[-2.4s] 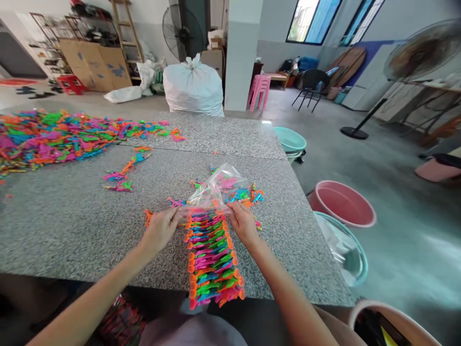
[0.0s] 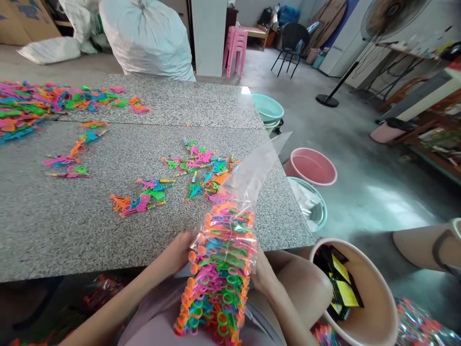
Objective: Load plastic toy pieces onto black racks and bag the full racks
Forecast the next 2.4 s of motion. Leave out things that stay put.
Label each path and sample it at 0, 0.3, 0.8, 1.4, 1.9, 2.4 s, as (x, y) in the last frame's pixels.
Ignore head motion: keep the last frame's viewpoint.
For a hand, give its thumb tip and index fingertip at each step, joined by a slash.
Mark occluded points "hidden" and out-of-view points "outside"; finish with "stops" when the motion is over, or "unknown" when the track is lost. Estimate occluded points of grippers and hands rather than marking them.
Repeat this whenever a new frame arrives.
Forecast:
clear plastic bag: (241, 197) (229, 197) (232, 215) (258, 233) (233, 187) outside
black rack full of colorful toys: (220, 271) (220, 263) (222, 264) (266, 251) (230, 201) (52, 263)
right hand: (234, 249)/(232, 257) (246, 245)/(242, 238) (258, 273)/(248, 263) (311, 207)/(318, 239) (288, 137)/(286, 166) outside/(12, 167)

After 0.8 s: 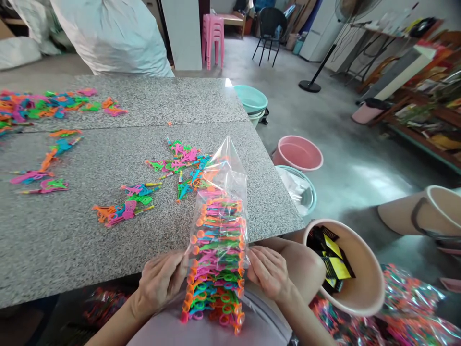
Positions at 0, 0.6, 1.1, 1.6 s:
clear plastic bag: (221, 211) (240, 227) (210, 184) outside
black rack full of colorful toys: (216, 261) (248, 248) (205, 198) hidden
left hand: (183, 258)/(191, 258) (193, 184)/(183, 209) (161, 142)/(155, 163) unknown
right hand: (251, 265)/(240, 256) (288, 195)/(298, 225) (259, 127)/(261, 157) outside

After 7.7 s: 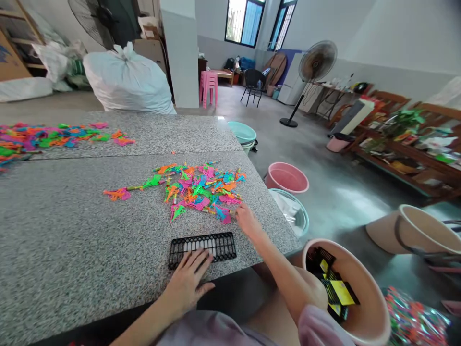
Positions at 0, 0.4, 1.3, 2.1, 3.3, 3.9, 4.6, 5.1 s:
black lattice rack: (202, 250) (204, 236) (197, 240) (186, 224) (207, 236) (209, 236) (216, 236) (215, 232)
pink and blue toy gun: (229, 207) (221, 216) (166, 253) (166, 253) (176, 242) (177, 244) (184, 249) (182, 249)
pink toy gun: hidden hidden (229, 198) (229, 198) (240, 200) (247, 217) (193, 227) (184, 231)
left hand: (212, 273)/(213, 250) (232, 271)/(226, 242) (217, 266)/(217, 245) (193, 230)/(196, 225) (191, 244)/(185, 231) (193, 253)/(188, 234) (193, 253)/(190, 252) (191, 252)/(190, 252)
right hand: (239, 214)/(237, 216) (213, 231)/(217, 229) (210, 237)/(209, 228) (184, 267)/(183, 247) (248, 202)/(243, 205) (255, 225)/(258, 226) (194, 228)/(190, 226) (188, 233)/(183, 229)

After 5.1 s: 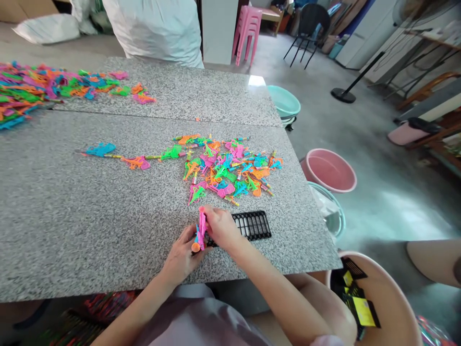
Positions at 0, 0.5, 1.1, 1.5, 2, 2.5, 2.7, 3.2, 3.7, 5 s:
black lattice rack: (236, 228) (227, 232) (233, 229) (233, 229) (232, 233) (236, 232) (235, 233) (231, 236) (236, 236) (236, 235)
pink and blue toy gun: (197, 238) (195, 236) (197, 233) (197, 235) (197, 238) (198, 244) (194, 248) (192, 255) (193, 257) (192, 252)
pink and blue toy gun: (223, 190) (225, 192) (228, 229) (215, 238) (207, 237) (205, 243) (205, 248) (207, 253) stops
green and blue toy gun: hidden hidden (234, 204) (234, 204) (234, 204) (234, 204) (234, 204) (235, 203) (238, 211) (205, 224)
left hand: (206, 245)/(206, 244) (206, 251)/(204, 245) (201, 251)/(203, 243) (202, 251)/(205, 244) (200, 253)/(198, 239) (207, 251)/(209, 225) (209, 251)/(212, 234) (199, 259)/(212, 248) (202, 259)/(212, 249) (202, 258)/(212, 245)
right hand: (205, 223)/(200, 217) (228, 204)/(227, 195) (214, 244)/(223, 230) (211, 248)/(212, 238) (210, 251)/(208, 244) (209, 255)/(207, 253) (218, 241)/(213, 238) (228, 206)/(222, 206) (213, 225)/(218, 224) (205, 226)/(198, 219)

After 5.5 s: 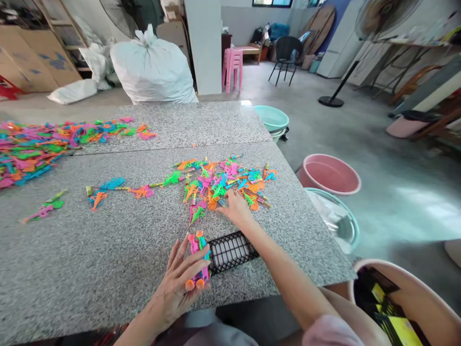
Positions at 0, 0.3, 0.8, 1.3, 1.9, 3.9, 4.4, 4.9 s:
black lattice rack: (227, 253) (222, 243) (229, 240) (222, 244) (222, 250) stops
pink and blue toy gun: (192, 272) (182, 264) (187, 264) (185, 261) (175, 270) (182, 276) stops
pink toy gun: (193, 245) (184, 239) (190, 241) (188, 235) (181, 241) (182, 246) stops
pink and blue toy gun: (202, 272) (193, 265) (196, 264) (193, 262) (183, 271) (189, 281) stops
green and blue toy gun: (204, 247) (196, 243) (199, 241) (197, 230) (190, 237) (190, 242) stops
orange toy gun: (212, 202) (210, 214) (221, 255) (199, 259) (193, 264) (192, 259) stops
green toy gun: hidden (218, 215) (218, 215) (218, 215) (222, 228) outside outside outside
left hand: (203, 278)/(208, 265) (195, 269)/(200, 258) (200, 268)/(203, 260) (204, 267)/(206, 252) (195, 272)/(197, 259) outside outside outside
right hand: (217, 218)/(219, 207) (219, 228)/(223, 224) (209, 266)/(211, 264) (223, 214)/(215, 211) (210, 245)/(218, 242) unknown

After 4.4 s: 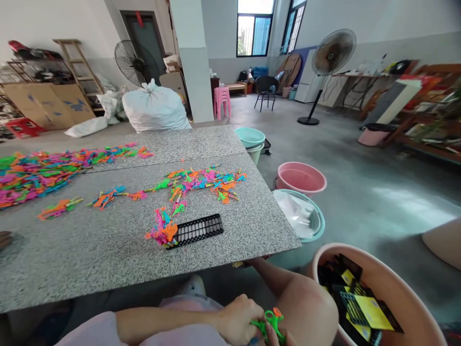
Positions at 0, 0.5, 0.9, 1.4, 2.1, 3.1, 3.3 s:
green toy gun: (269, 325) (264, 315) (267, 319) (263, 305) (275, 281) (296, 297) (297, 298)
left hand: (256, 340)/(263, 341) (255, 332)/(257, 337) (258, 331)/(256, 339) (270, 294)/(262, 313) (271, 272)/(266, 270) (294, 289)/(286, 288) (293, 292)/(288, 291)

